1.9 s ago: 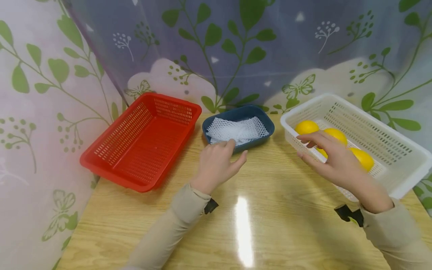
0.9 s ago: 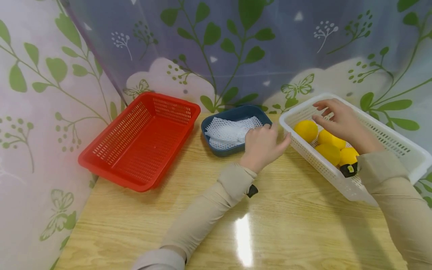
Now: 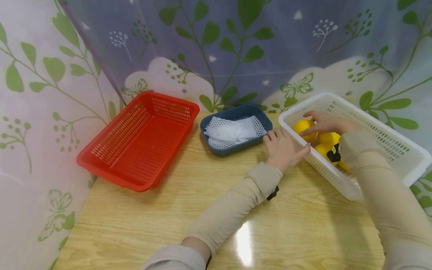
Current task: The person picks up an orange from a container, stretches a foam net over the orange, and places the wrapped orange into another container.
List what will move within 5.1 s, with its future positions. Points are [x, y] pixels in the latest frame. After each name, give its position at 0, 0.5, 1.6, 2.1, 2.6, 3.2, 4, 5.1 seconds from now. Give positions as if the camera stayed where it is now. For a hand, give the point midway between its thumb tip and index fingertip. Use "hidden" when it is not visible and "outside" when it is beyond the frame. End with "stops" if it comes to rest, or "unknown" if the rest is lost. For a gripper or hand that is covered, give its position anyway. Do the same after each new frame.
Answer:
yellow orange: [304, 130] [305, 130] [312, 119] [319, 110] [316, 109] [291, 134] [264, 169] [257, 177]
left hand: [291, 139] [294, 141] [299, 134] [303, 136] [286, 149] [263, 175] [256, 180] [249, 174]
right hand: [297, 126] [296, 131] [303, 119] [310, 107] [307, 106] [282, 133] [259, 165] [255, 174]

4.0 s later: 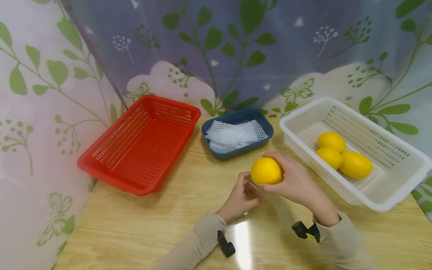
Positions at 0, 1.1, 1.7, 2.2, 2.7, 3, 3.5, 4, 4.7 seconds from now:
yellow orange: [267, 173] [259, 181] [250, 184] [249, 187] [252, 189] stops
white foam net: [232, 134] [232, 134] [232, 134] [232, 134] [232, 134] [232, 134] [232, 134] [228, 133] [228, 114]
left hand: [258, 183] [251, 177] [250, 175] [254, 182] [257, 186] stops
right hand: [260, 169] [256, 178] [249, 183] [259, 179] [257, 154] [249, 138] [229, 138] [229, 136] [238, 114]

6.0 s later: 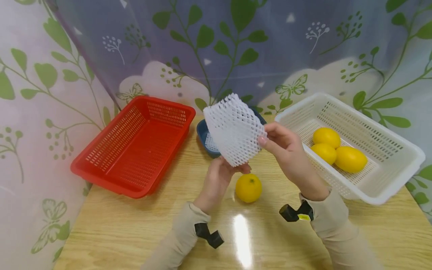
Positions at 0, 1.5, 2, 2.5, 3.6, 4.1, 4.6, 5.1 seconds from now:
white foam net: [234, 130] [251, 176] [253, 177] [251, 183] [249, 189] [251, 188] [249, 188] [246, 185]
left hand: [237, 154] [229, 162] [227, 160] [229, 169] [233, 175] [252, 180] [252, 183] [248, 180]
right hand: [256, 138] [266, 167] unknown

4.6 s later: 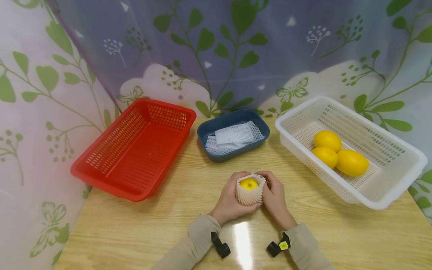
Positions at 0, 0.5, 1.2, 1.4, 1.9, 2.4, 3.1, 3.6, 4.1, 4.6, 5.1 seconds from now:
yellow orange: [249, 189] [246, 186] [246, 186] [247, 185] [246, 185] [244, 184] [242, 182] [243, 181] stops
white foam net: [250, 191] [247, 189] [247, 188] [247, 188] [246, 188] [245, 187] [242, 184] [244, 185] stops
left hand: [253, 186] [249, 183] [247, 183] [247, 183] [247, 183] [246, 183] [242, 179] [245, 180] [243, 179] [240, 175] [239, 174]
right hand: [256, 173] [252, 174] [251, 173] [252, 172] [254, 173] [254, 171] [248, 178] [249, 180] [252, 178] [255, 175] [256, 174]

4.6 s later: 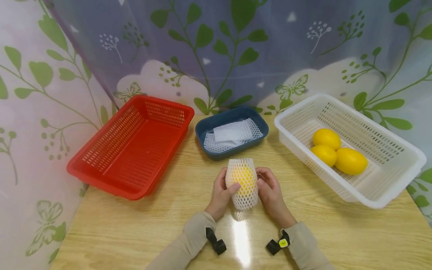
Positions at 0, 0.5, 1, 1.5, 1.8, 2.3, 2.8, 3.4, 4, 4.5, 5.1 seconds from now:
yellow orange: [242, 181] [244, 181] [245, 178] [244, 179] [244, 179] [236, 178] [217, 175] [171, 145] [150, 114] [149, 118] [148, 123]
white foam net: [242, 184] [244, 184] [245, 180] [244, 181] [244, 181] [237, 179] [218, 177] [172, 146] [152, 115] [150, 119] [150, 123]
left hand: [238, 173] [237, 172] [233, 171] [234, 171] [238, 172] [240, 172] [222, 168] [181, 140] [158, 113] unknown
right hand: [253, 174] [254, 173] [256, 173] [253, 174] [252, 174] [248, 172] [239, 162] [200, 142] [181, 132] stops

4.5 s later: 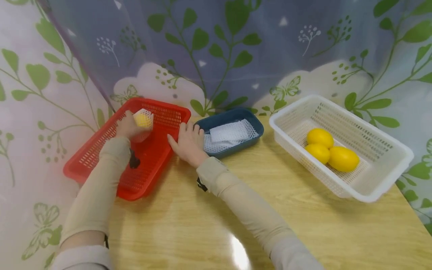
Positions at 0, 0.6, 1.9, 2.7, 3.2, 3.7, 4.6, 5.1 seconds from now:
yellow orange: [146, 120] [145, 124] hidden [163, 133] stops
white foam net: [148, 120] [146, 124] hidden [163, 134] stops
yellow orange: [320, 139] [320, 139] [320, 139] [320, 139] [320, 139] [318, 137] [317, 129] [315, 118]
right hand: [178, 135] [179, 137] [224, 120] [291, 108] [309, 126] [303, 136] [303, 127] [301, 115]

